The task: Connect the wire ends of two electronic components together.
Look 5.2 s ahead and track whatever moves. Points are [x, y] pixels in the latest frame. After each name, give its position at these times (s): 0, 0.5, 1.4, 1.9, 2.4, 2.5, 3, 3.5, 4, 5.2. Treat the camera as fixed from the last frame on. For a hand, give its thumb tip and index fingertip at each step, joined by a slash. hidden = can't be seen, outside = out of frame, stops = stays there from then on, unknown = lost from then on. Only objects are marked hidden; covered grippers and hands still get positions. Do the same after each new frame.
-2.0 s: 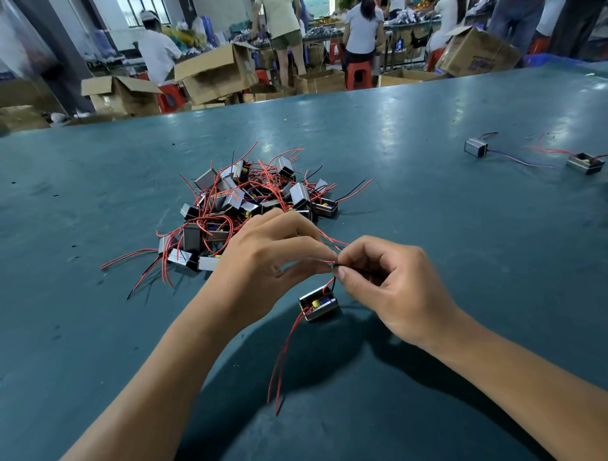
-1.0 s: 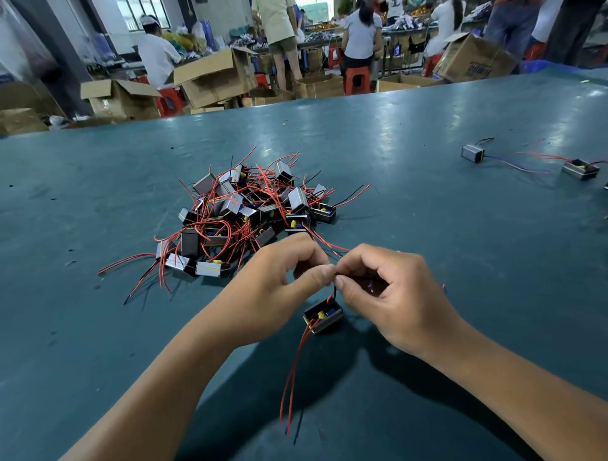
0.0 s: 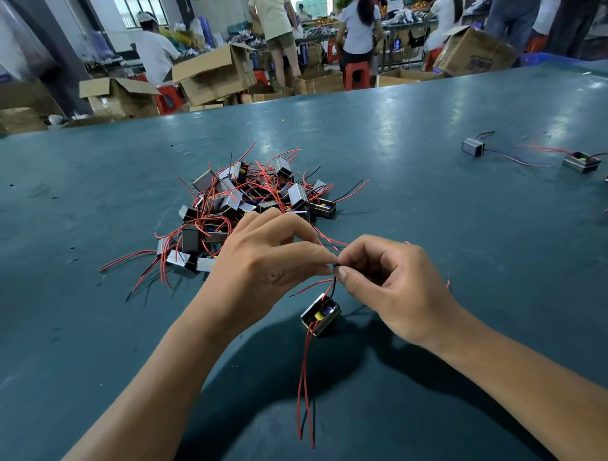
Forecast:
black box component with red wires: [320, 315] [324, 314] [325, 308] [312, 308] [308, 308] [308, 308] [309, 312] [298, 309] [306, 323] [307, 327]
black box component with red wires: hidden hidden hidden [370, 294] [383, 292] [384, 291] [382, 293] [379, 295] [377, 300] hidden
left hand: [331, 260]/[331, 255] [332, 261]/[325, 266] [334, 266]/[338, 268] [333, 273]/[322, 278] [313, 270]/[318, 265] [314, 267]/[321, 267] [336, 291]/[339, 273] [322, 276]/[326, 276] [322, 266]/[319, 274] [337, 262]/[325, 271]
right hand: [335, 271]/[336, 275] [335, 272]/[339, 277] [338, 262]/[345, 271] [344, 260]/[351, 269] [371, 248]/[356, 249] [367, 253]/[356, 250] [348, 286]/[347, 273] [352, 268]/[352, 272] [351, 253]/[348, 256] [337, 261]/[342, 273]

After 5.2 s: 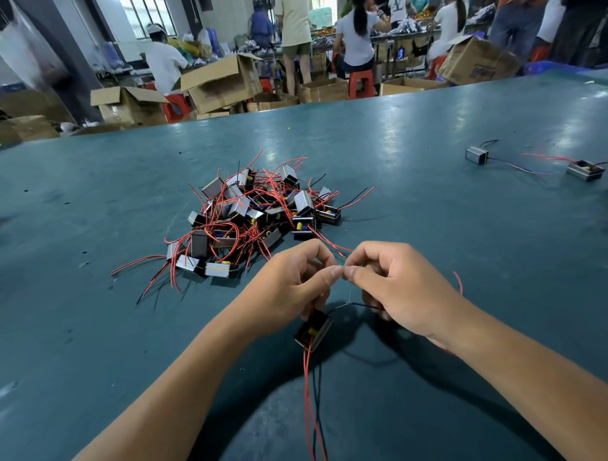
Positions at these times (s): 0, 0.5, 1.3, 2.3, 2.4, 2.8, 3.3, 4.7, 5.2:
black box component with red wires: [313, 330] [311, 324] [310, 327] [308, 327] [307, 326] [314, 325] [308, 310] [333, 310] [333, 312]
left hand: [342, 266]/[330, 275] [339, 272]/[338, 269] [332, 268]/[328, 278] [327, 272]/[328, 282] [324, 268]/[328, 279] [324, 262]/[332, 274] [338, 272]/[337, 262] [338, 271]/[336, 273] [338, 268]/[330, 262]
right hand: [342, 266]/[347, 278] [353, 267]/[352, 281] [345, 271]/[350, 285] [344, 274]/[354, 287] [344, 271]/[354, 285] [347, 268]/[354, 280] [355, 264]/[358, 277] [346, 262]/[348, 269] [344, 264]/[346, 269]

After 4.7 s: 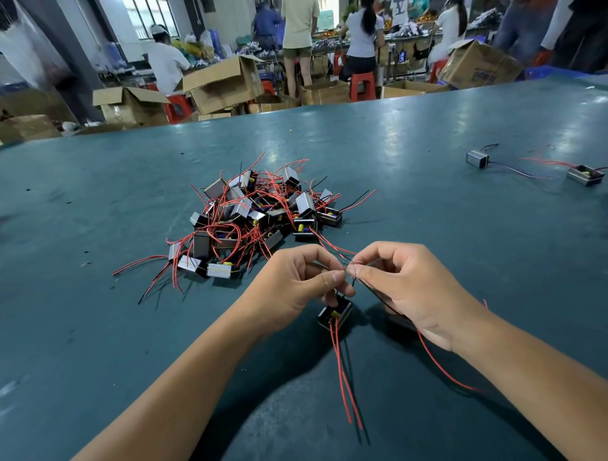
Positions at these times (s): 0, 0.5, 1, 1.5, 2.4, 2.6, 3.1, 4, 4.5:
black box component with red wires: [335, 312] [335, 314] [337, 315] [342, 316] [337, 316] [338, 318] [340, 328] [341, 319] [339, 320]
left hand: [340, 273]/[338, 275] [341, 271]/[332, 265] [344, 275]/[339, 267] [341, 267]/[336, 273] [338, 277]/[337, 268] [339, 276]/[341, 267] [341, 276]/[336, 276] [329, 275]/[339, 268] [339, 272]/[335, 271]
right hand: [348, 264]/[350, 272] [346, 267]/[348, 271] [350, 267]/[351, 277] [342, 274]/[348, 283] [342, 284]/[344, 285] [344, 281]/[344, 283] [345, 282]/[347, 290] [348, 273]/[355, 282] [346, 281]/[351, 289]

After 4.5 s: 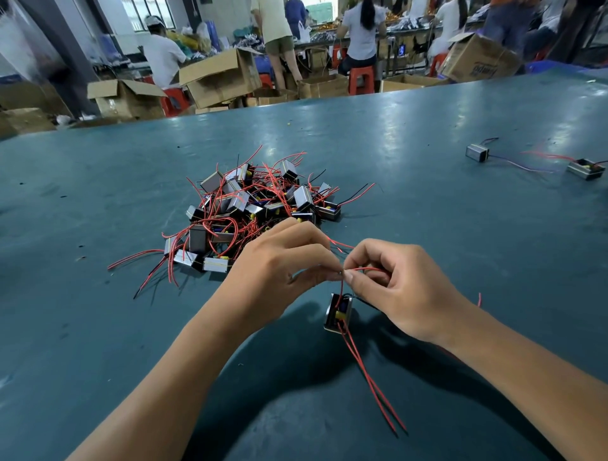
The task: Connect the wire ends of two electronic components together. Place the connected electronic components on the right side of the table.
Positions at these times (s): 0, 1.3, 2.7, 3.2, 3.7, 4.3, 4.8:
black box component with red wires: [338, 314] [340, 304] [319, 303] [341, 314] [353, 301] [378, 294] [514, 238]
black box component with red wires: hidden hidden [403, 298] [393, 299] [373, 295] [389, 283] [530, 229]
left hand: [338, 265]/[334, 265] [346, 279]/[340, 274] [343, 293]/[310, 285] [343, 298]/[326, 299] [352, 305]/[334, 295] [330, 277]/[331, 282] [327, 264]/[329, 271]
right hand: [345, 274]/[350, 282] [349, 261]/[356, 269] [381, 277]/[392, 260] [376, 279]/[393, 282] [348, 313]/[374, 298] [367, 307]/[398, 287] [508, 245]/[537, 220]

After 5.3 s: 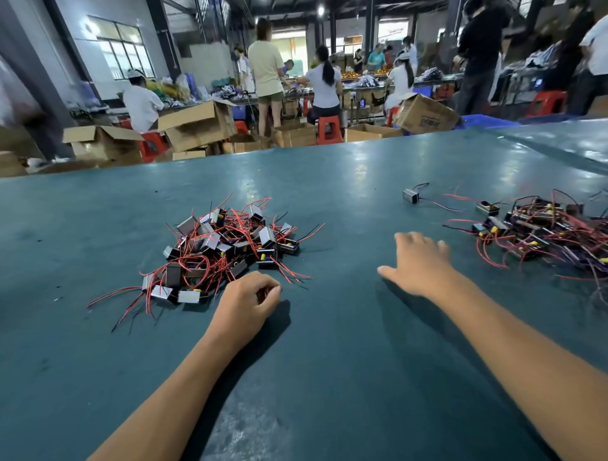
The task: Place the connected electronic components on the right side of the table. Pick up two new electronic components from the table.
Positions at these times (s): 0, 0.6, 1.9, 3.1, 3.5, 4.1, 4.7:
black box component with red wires: [267, 237] [267, 236] [293, 280] [294, 319] stops
left hand: [278, 287]/[279, 292] [261, 232]/[271, 212] [280, 269]/[302, 270] [296, 300]/[302, 277] [297, 300]/[301, 302] [297, 298]/[291, 304] [298, 298]/[291, 304]
right hand: [377, 266]/[400, 240] [347, 264]/[357, 246] [331, 260]/[328, 260] [315, 299]/[316, 300] [316, 297]/[327, 297] [324, 296]/[322, 274] [341, 296]/[336, 289]

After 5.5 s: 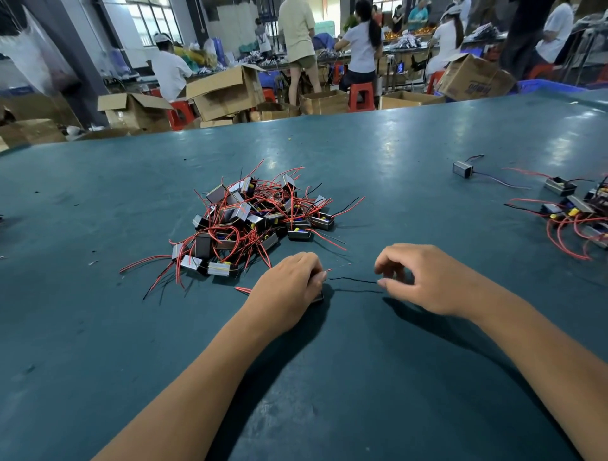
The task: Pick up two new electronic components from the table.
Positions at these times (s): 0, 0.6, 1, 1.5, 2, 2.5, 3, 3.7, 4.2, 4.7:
left hand: [323, 271]/[317, 277] [345, 280]/[344, 282] [349, 286]/[343, 287] [346, 285]/[341, 286] [344, 284]/[340, 284] [350, 283]/[349, 283] [352, 286]/[346, 284] [352, 287]/[347, 287] [348, 286]/[345, 286] [347, 282]/[341, 284]
right hand: [378, 282]/[381, 276] [366, 291]/[374, 290] [371, 286]/[372, 286] [376, 279]/[379, 281] [361, 282]/[367, 290] [363, 286]/[367, 290] [358, 283]/[362, 288] [364, 284]/[367, 292] [362, 293]/[356, 285] [367, 288]/[366, 287]

